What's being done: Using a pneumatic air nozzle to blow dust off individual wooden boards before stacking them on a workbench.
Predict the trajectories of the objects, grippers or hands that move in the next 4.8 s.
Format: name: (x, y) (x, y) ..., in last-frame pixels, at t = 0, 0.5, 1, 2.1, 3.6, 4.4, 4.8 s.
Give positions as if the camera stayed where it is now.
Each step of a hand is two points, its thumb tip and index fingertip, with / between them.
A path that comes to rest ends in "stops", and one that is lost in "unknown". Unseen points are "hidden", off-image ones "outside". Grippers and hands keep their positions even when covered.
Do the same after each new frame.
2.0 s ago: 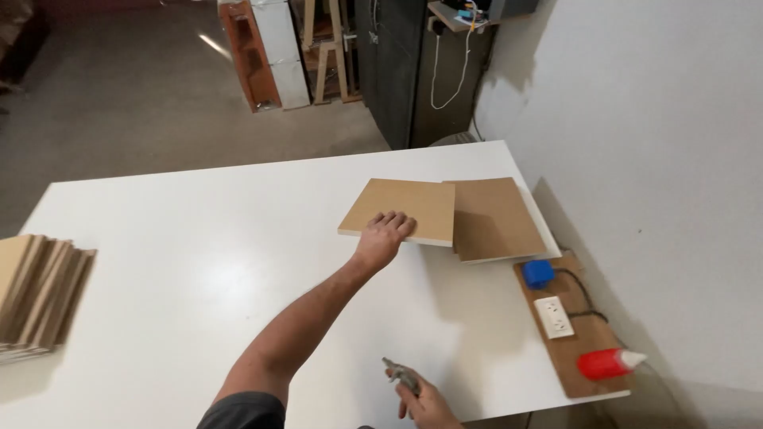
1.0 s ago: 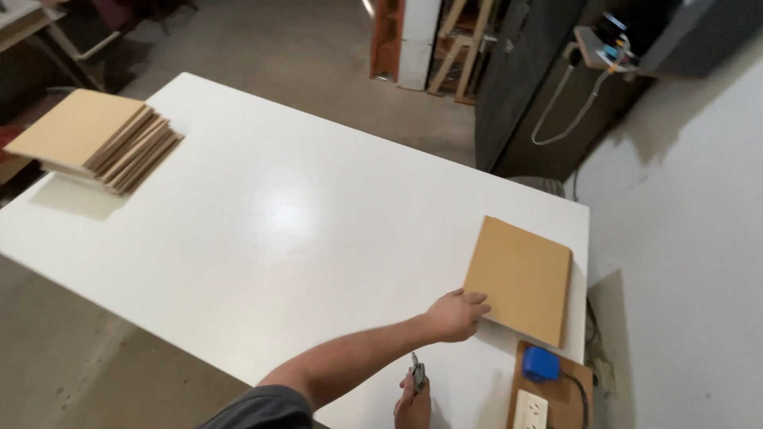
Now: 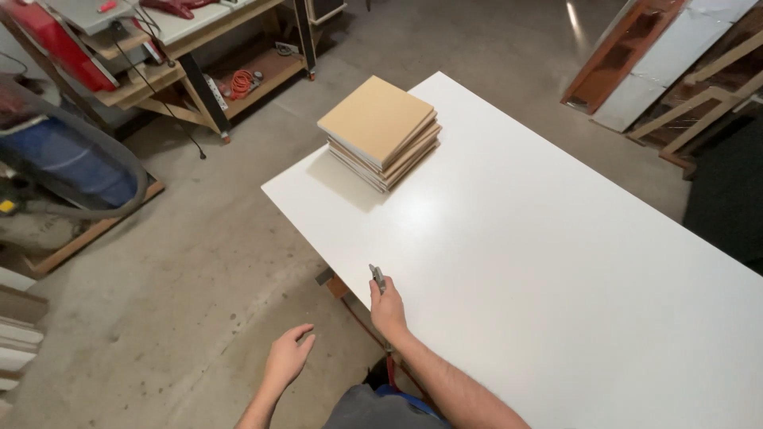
metal air nozzle with red hose: (378, 278) (408, 221) (395, 200) (430, 128) (406, 131) (398, 73) (387, 130)
yellowish MDF board: (376, 118) (376, 118) (380, 124) (373, 104) (370, 59) (362, 97) (370, 90)
left hand: (314, 336)/(312, 327) (340, 179)/(341, 184) (360, 155)/(360, 162) (358, 121)/(360, 116) (357, 80)/(370, 80) (351, 118)/(366, 122) (358, 114)/(372, 105)
right hand: (375, 281)/(372, 285) (399, 222)/(395, 221) (386, 198)/(385, 202) (421, 126)/(422, 146) (396, 132)/(399, 151) (386, 67)/(398, 85) (378, 132)/(382, 146)

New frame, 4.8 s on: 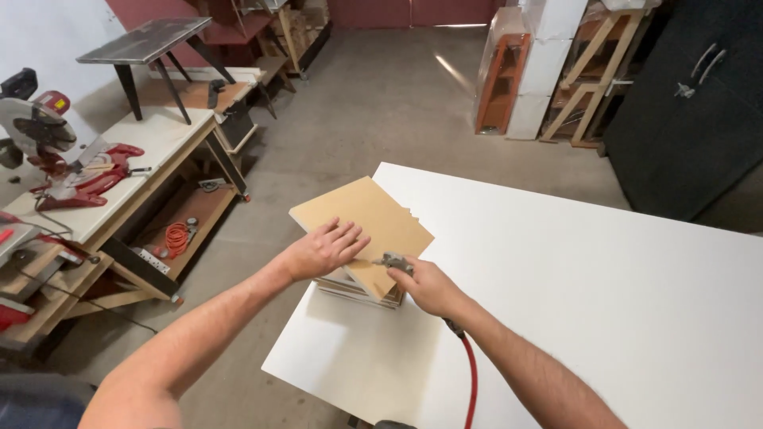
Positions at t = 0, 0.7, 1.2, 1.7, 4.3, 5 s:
metal air nozzle with red hose: (397, 263) (438, 305) (520, 365) outside (574, 372) (414, 288)
yellowish MDF board: (364, 232) (362, 229) (363, 334) outside outside hidden
left hand: (356, 256)/(367, 242) (337, 277)/(335, 268) (339, 374)/(338, 353) outside outside outside
right hand: (391, 271)/(398, 280) (434, 315)/(427, 311) (509, 383)/(498, 366) outside (575, 381)/(571, 379) (408, 291)/(410, 301)

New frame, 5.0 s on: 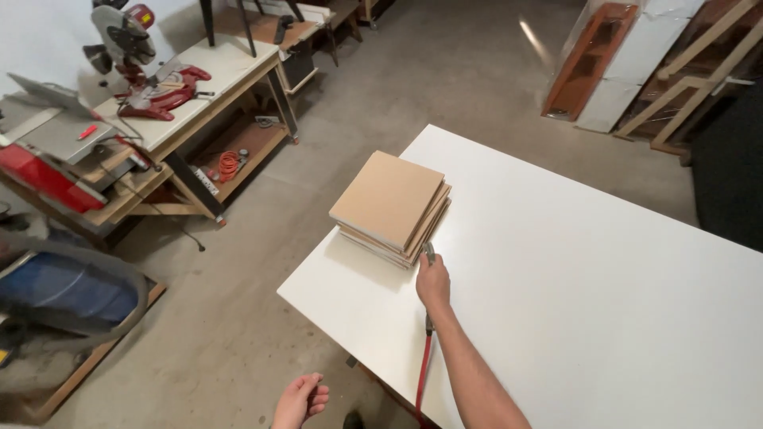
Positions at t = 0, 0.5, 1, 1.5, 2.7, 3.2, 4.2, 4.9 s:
metal air nozzle with red hose: (430, 253) (384, 220) (396, 220) (431, 242) (352, 221) (360, 174) (426, 198) (361, 190)
tan MDF board: (387, 197) (387, 197) (398, 200) (385, 198) (366, 195) (365, 188) (341, 182) (347, 192)
left hand: (315, 373)/(323, 380) (361, 241)/(364, 246) (361, 224)/(356, 229) (355, 228)/(352, 224) (368, 238)/(369, 229) (350, 208)/(357, 200) (321, 192)/(323, 192) (320, 198)/(327, 199)
right hand: (424, 254)/(424, 264) (378, 222)/(386, 232) (388, 221)/(398, 229) (423, 241)/(422, 252) (342, 223)/(356, 234) (350, 176)/(363, 183) (416, 199)/(419, 216) (347, 191)/(359, 201)

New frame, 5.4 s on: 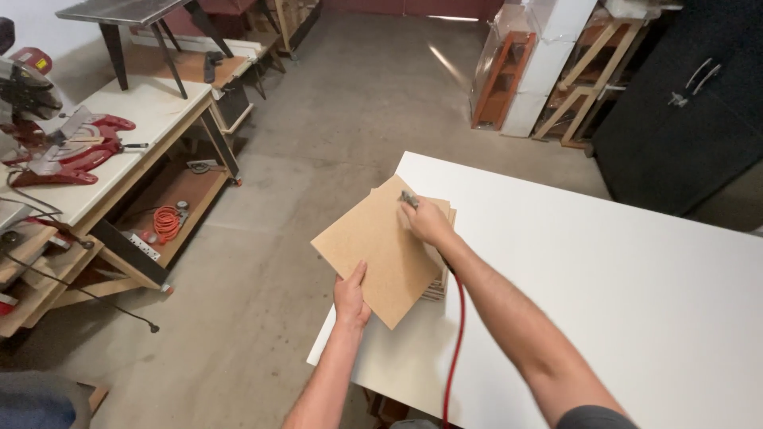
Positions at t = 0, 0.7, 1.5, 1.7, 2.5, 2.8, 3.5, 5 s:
metal air nozzle with red hose: (409, 200) (470, 264) (492, 268) (476, 266) (390, 230) (419, 205) (463, 265) (421, 268)
tan MDF board: (384, 250) (391, 204) (444, 252) (436, 259) (424, 295) (414, 288) (378, 253) (386, 258)
left hand: (364, 258)/(353, 256) (372, 225)/(364, 219) (421, 272)/(433, 259) (415, 280)/(428, 256) (407, 303)/(419, 287) (397, 308)/(410, 289) (366, 274)/(377, 255) (380, 272)/(390, 251)
right hand: (400, 200)/(408, 203) (460, 269)/(458, 270) (480, 288)/(481, 301) (467, 276)/(473, 296) (386, 239)/(390, 246) (413, 211)/(420, 214) (452, 273)/(459, 286) (413, 276)/(420, 287)

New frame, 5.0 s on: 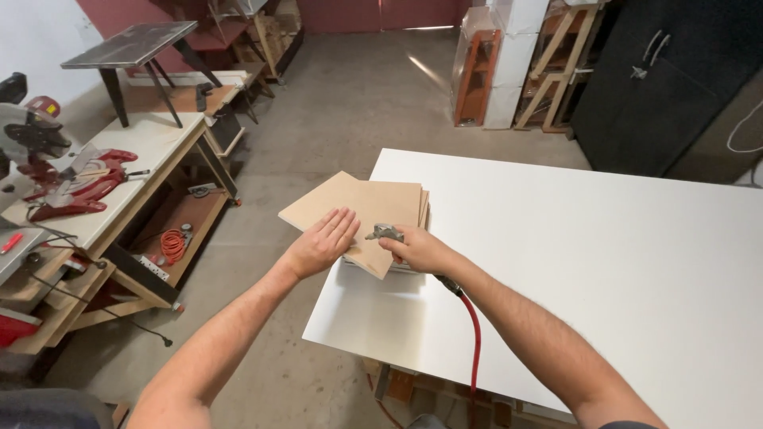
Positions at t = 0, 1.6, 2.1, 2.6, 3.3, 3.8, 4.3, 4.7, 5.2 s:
metal air nozzle with red hose: (387, 234) outside outside outside (611, 368) (445, 367) (432, 241) (390, 255) (388, 249)
tan MDF board: (352, 222) outside outside outside hidden hidden hidden hidden hidden
tan MDF board: (397, 201) (397, 201) (397, 201) (397, 201) (397, 201) (397, 201) (397, 201) (397, 201) (378, 220)
left hand: (353, 242)/(360, 222) (762, 332)/(751, 322) outside outside unknown
right hand: (380, 240)/(389, 251) outside unknown

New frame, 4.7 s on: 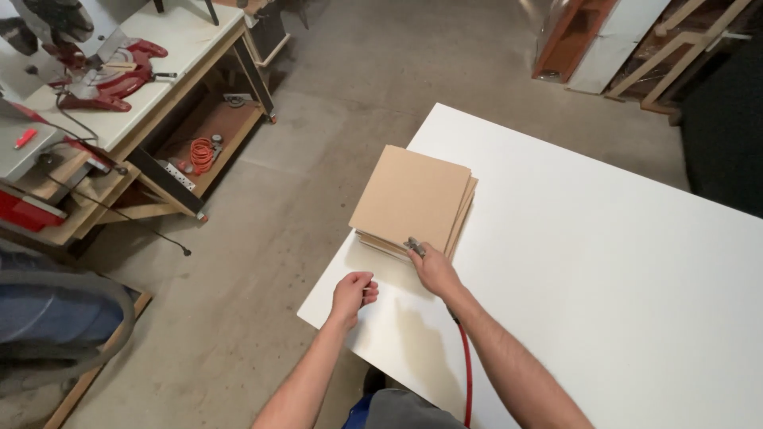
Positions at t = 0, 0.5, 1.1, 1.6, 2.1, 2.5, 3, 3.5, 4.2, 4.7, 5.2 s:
metal air nozzle with red hose: (416, 248) (416, 244) (440, 262) (422, 240) (440, 176) (405, 181) (363, 234) (408, 254) (455, 257) (435, 208) (399, 248)
tan MDF board: (411, 199) (413, 201) (394, 213) (371, 185) (378, 180) (403, 214) (404, 243) (394, 246) (354, 245) (374, 272) (393, 277)
left hand: (368, 275)/(368, 276) (369, 228)/(369, 235) (384, 249)/(387, 249) (350, 200)/(353, 197) (361, 186)/(354, 185) (373, 208)/(370, 207) (368, 237)/(368, 238) (338, 236)/(360, 234) (299, 232)/(326, 231) (316, 256)/(341, 253) (331, 258)/(355, 253)
right hand: (411, 243)/(419, 252) (404, 243)/(414, 257) (431, 263)/(434, 281) (417, 232)/(426, 245) (420, 185)/(425, 197) (403, 178)/(412, 185) (360, 234)/(366, 234) (393, 269)/(403, 274) (447, 254)/(455, 262) (426, 208)/(438, 224) (385, 261)/(397, 264)

